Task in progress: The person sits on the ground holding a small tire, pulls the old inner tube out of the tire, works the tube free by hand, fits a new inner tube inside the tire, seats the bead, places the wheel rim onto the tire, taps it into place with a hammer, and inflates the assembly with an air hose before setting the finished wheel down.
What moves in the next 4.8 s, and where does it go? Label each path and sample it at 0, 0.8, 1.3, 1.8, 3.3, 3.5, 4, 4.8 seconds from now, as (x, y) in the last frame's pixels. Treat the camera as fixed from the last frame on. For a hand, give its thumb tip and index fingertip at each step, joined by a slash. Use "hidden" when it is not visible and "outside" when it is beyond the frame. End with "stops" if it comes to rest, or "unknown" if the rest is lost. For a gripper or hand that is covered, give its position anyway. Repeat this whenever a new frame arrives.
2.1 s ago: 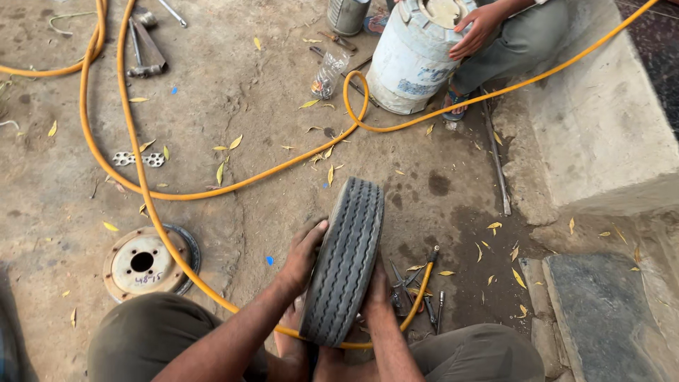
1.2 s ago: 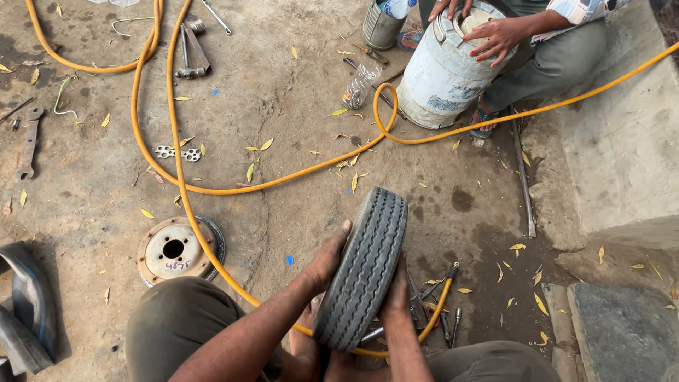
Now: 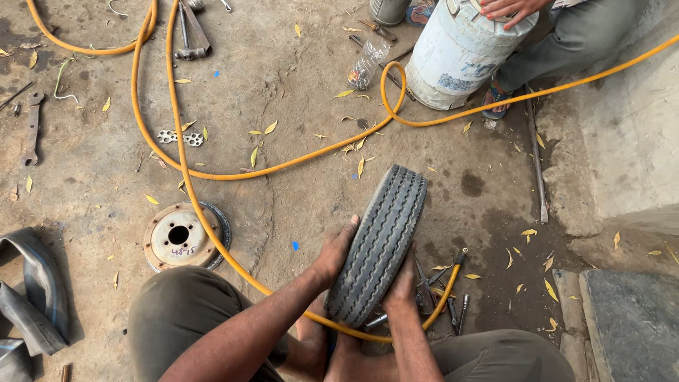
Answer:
left hand: (354, 218)/(369, 234) (344, 206)/(360, 220) (354, 215)/(367, 237) (349, 215)/(365, 238) (351, 210)/(365, 227) (348, 201)/(364, 220) (350, 209)/(365, 229) (362, 201)/(376, 219)
right hand: (417, 244)/(392, 231) (397, 241)/(380, 232) (416, 242)/(392, 232) (417, 242)/(391, 231) (413, 238)/(394, 232) (413, 235)/(390, 228) (417, 241)/(392, 228) (415, 233)/(395, 218)

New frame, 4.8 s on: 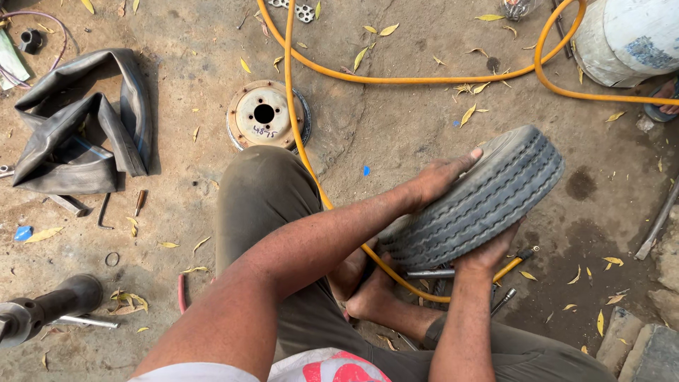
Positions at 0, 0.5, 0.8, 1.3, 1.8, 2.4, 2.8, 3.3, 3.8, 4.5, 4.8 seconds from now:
small grey treaded tire: (472, 199) (476, 195) (466, 209) (459, 210) (457, 203) (456, 205) (452, 208) (460, 209) (480, 197) (489, 200) (490, 202)
left hand: (476, 156)/(473, 180) (479, 156)/(474, 181) (479, 169)/(468, 192) (457, 165)/(451, 189) (452, 152)/(450, 179) (452, 157)/(449, 186) (449, 147)/(449, 179) (455, 163)/(456, 188) (369, 201)/(360, 192) (305, 139)/(281, 121) (297, 128)/(284, 123)
right hand: (518, 214)/(497, 188) (516, 213)/(496, 183) (515, 218)/(495, 191) (511, 222)/(488, 196) (503, 216)/(480, 194) (497, 215)/(476, 199) (511, 215)/(477, 198) (514, 227)/(482, 200) (516, 192)/(520, 190) (535, 203)/(530, 197) (541, 204)/(529, 193)

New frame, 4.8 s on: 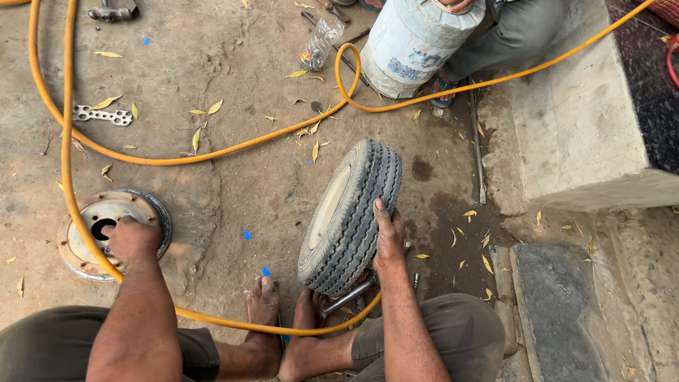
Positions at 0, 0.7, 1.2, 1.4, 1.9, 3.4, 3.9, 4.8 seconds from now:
small grey treaded tire: (349, 218) (360, 212) (358, 216) (357, 218) (343, 232) (324, 250) (332, 246) (298, 225)
cream wheel rim marked 4875: (111, 232) (268, 205) (277, 209) (278, 206) (275, 226) (268, 202) (294, 206) (299, 214)
left hand: (152, 227)/(136, 227) (290, 197)/(279, 200) (263, 219)/(246, 212) (270, 219)/(251, 208) (289, 195)/(279, 181) (257, 187)/(237, 174) (286, 198)/(274, 193) (322, 179)/(305, 168)
right hand: (379, 203)/(376, 196) (405, 209)/(393, 196) (401, 214)/(390, 201) (397, 214)/(386, 199) (359, 243)/(370, 215) (380, 213)/(382, 203) (397, 206)/(392, 199) (333, 176)/(341, 174)

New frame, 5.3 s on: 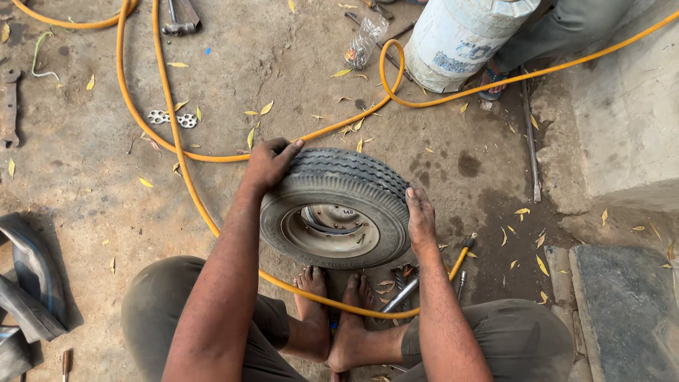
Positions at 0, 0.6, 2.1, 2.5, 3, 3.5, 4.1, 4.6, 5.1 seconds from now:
small grey treaded tire: (335, 208) (349, 193) stops
left hand: (298, 143)/(294, 150) (307, 156)/(294, 156) (322, 173)/(287, 160) (321, 173)/(289, 159) (313, 180)/(281, 160) (366, 138)/(351, 122) (287, 266)/(296, 268) (284, 315)/(292, 313) (166, 240)/(172, 231)
right hand: (411, 191)/(402, 186) (410, 197)/(416, 199) (389, 185)/(403, 188) (379, 183)/(415, 177) (386, 183)/(425, 176) (556, 192)/(578, 182) (431, 316)/(445, 306) (424, 353)/(435, 349) (390, 338)/(396, 347)

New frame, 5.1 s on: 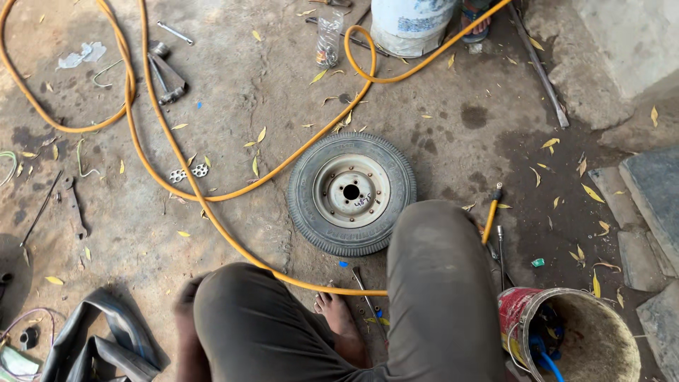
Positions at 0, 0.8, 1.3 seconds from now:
left hand: (204, 281)/(207, 272) (264, 224)/(259, 211) (258, 234)/(251, 224)
right hand: (445, 314)/(455, 321) (486, 302)/(494, 308) (477, 290)/(512, 272)

